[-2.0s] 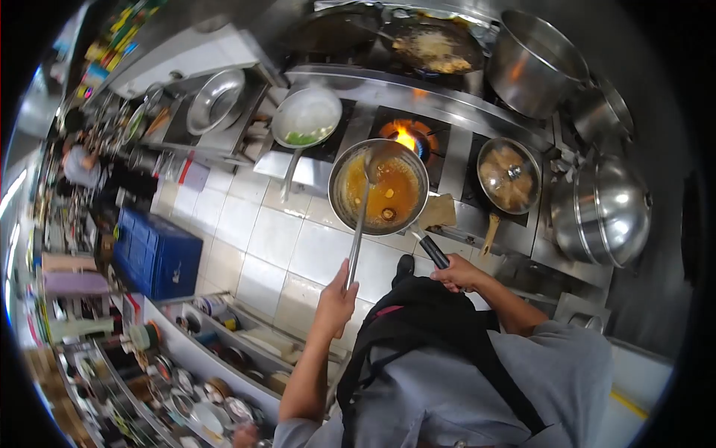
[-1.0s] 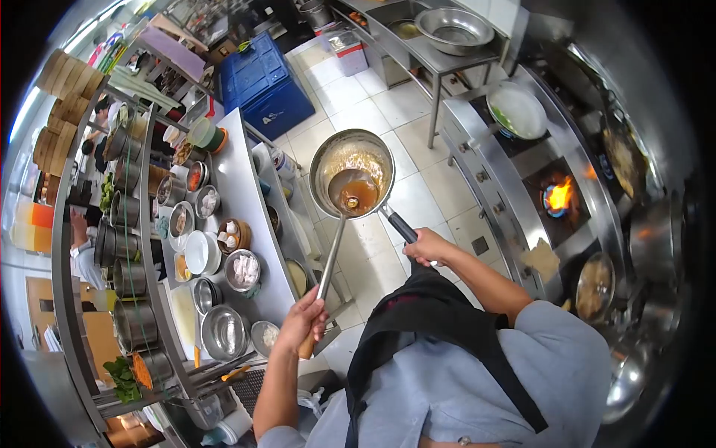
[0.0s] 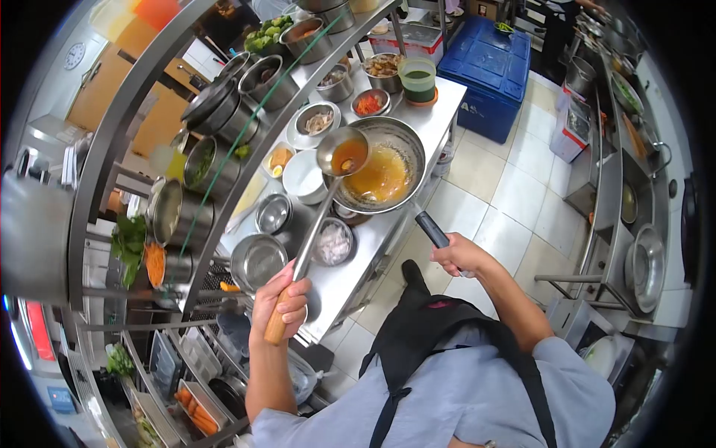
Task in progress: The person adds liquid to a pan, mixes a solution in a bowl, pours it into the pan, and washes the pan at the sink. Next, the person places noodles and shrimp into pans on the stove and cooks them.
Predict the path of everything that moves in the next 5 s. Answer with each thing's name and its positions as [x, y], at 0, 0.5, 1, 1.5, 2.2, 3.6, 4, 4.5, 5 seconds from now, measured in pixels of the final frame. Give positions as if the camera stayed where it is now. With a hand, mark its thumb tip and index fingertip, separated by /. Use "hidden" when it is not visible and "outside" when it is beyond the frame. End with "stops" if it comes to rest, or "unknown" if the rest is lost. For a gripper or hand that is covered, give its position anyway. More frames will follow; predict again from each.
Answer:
steel frying pan with black handle: [378, 165] [356, 116] [394, 99] [418, 113] [478, 175] [626, 233] [649, 197] stops
steel ladle with wooden handle: [315, 224] [263, 183] [271, 171] [268, 180] [263, 186] [632, 218] [656, 182] [651, 179] [642, 186]
left hand: [286, 273]/[301, 256] [254, 208]/[257, 210] [269, 192]/[270, 195] [275, 206]/[269, 198] [258, 220]/[260, 226] [600, 204]/[596, 201] [635, 172]/[629, 175] [640, 179]/[638, 180] [631, 188]/[630, 189]
right hand: [432, 258]/[441, 254] [417, 194]/[425, 190] [462, 171]/[469, 167] [476, 199]/[485, 196] [485, 282]/[495, 281] [591, 282]/[591, 287] [627, 224]/[628, 233] [635, 190]/[638, 195] [632, 204]/[637, 209]

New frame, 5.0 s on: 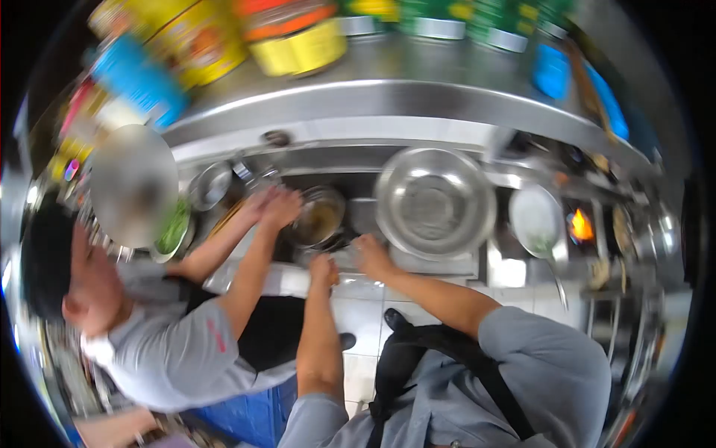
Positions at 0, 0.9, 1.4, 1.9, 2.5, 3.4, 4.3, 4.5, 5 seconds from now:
steel frying pan with black handle: [317, 217] [367, 233] hidden hidden hidden hidden hidden hidden hidden
steel ladle with wooden handle: [322, 244] [353, 259] hidden hidden hidden hidden hidden hidden hidden
left hand: [326, 255]/[327, 256] [456, 367]/[451, 360] [500, 388]/[495, 384] [519, 409]/[514, 408] [504, 420]/[499, 423] [504, 413]/[500, 415] [500, 412]/[498, 413] [503, 407]/[501, 412] [509, 407]/[506, 411]
right hand: [359, 261]/[358, 246] [503, 283]/[506, 282] [513, 294]/[514, 293] [554, 274]/[553, 278] [519, 361]/[519, 363] [492, 395]/[494, 394] [503, 419]/[491, 413] [506, 417]/[495, 411] [502, 411]/[502, 412]

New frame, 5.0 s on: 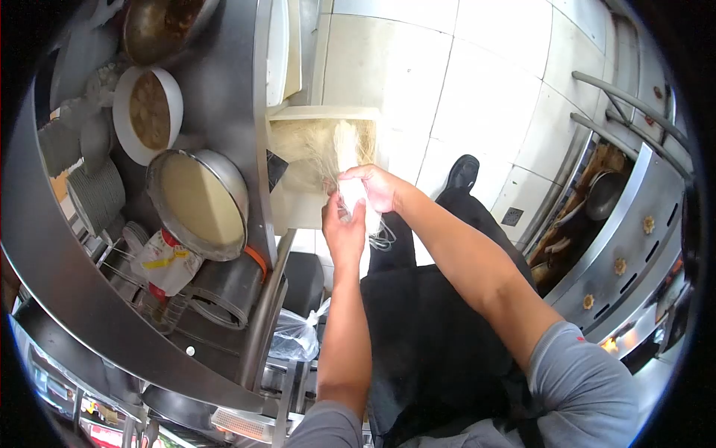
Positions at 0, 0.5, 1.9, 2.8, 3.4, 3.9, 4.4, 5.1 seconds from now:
cream plastic noodle bin: [322, 168] [322, 168] [322, 168] [322, 168] [322, 168] [322, 168] [321, 168] [296, 148]
bundle of thin white noodles: [351, 179] [341, 174] [341, 175] [343, 175] [343, 179] [331, 179] [401, 168] [406, 128]
left hand: [354, 201]/[335, 193] [330, 188]/[326, 185] [324, 185]/[316, 183] [331, 181]/[321, 177] [317, 184]/[313, 183] [320, 199]/[314, 187] [296, 210]/[269, 198] [332, 223]/[304, 200]
right hand: [343, 180]/[335, 180] [340, 176]/[332, 169] [341, 193]/[331, 169] [339, 197]/[332, 184] [338, 194]/[332, 184] [344, 199]/[337, 182] [400, 185]/[402, 168] [398, 161]/[380, 150]

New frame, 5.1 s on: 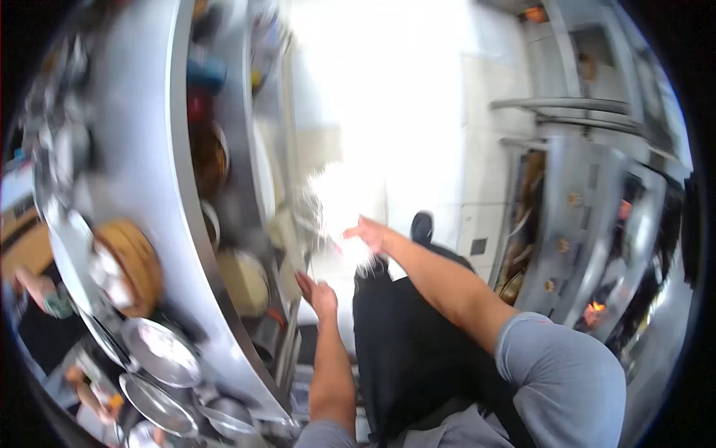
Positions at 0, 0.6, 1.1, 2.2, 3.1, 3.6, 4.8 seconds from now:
left hand: [320, 282]/[300, 270] [455, 15]/outside unknown

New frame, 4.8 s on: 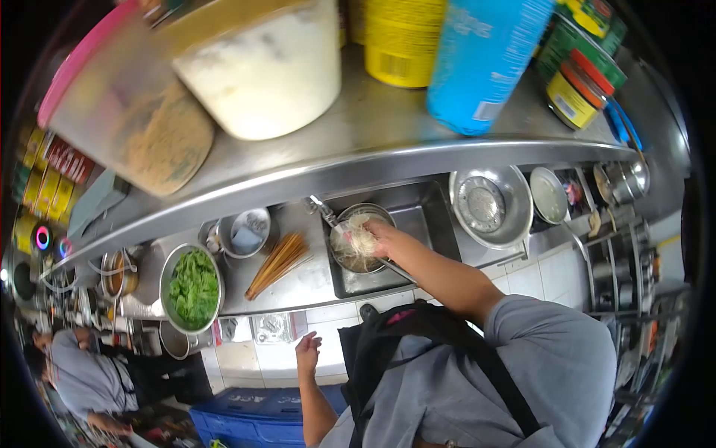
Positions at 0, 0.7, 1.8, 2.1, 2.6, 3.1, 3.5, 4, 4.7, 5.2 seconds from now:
steel ladle with wooden handle: [394, 268] [394, 268] [394, 268] [394, 268] [394, 268] [394, 268] [391, 264] [412, 262] [400, 266] [391, 269]
bundle of thin white noodles: [358, 236] [420, 245] [538, 194] [552, 187] [549, 194] stops
bamboo wok brush: [277, 264] [277, 264] [277, 264] [277, 264] [277, 264] [277, 264] [295, 258] [356, 242] [329, 270] [327, 257]
left hand: [315, 337]/[317, 333] [349, 225]/[355, 228] unknown
right hand: [354, 222]/[348, 225] [410, 247]/[401, 253] unknown

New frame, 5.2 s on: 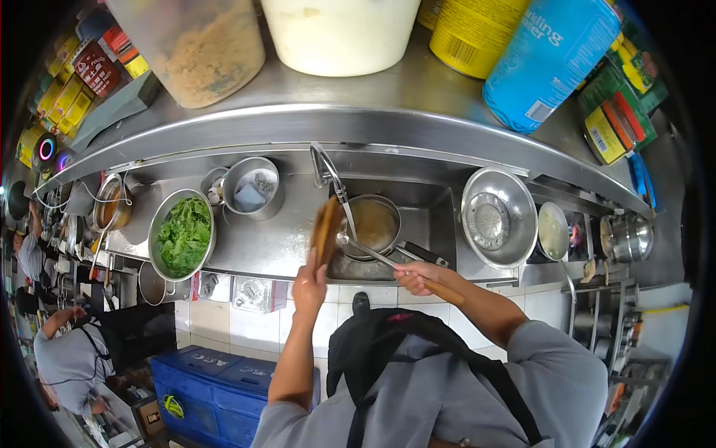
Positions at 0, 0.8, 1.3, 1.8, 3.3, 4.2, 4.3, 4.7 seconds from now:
steel ladle with wooden handle: [386, 260] [419, 253] [413, 258] [427, 248] hidden hidden hidden hidden
bamboo wok brush: [324, 233] [356, 238] [323, 223] [334, 234] hidden [342, 230] [348, 234] [346, 220]
left hand: [325, 268]/[315, 250] [343, 250]/[337, 240] [327, 251]/[322, 234] [340, 254]/[338, 243] unknown
right hand: [395, 262]/[408, 272] [427, 285]/[434, 287] [428, 286]/[429, 285] [440, 284]/[444, 278] unknown

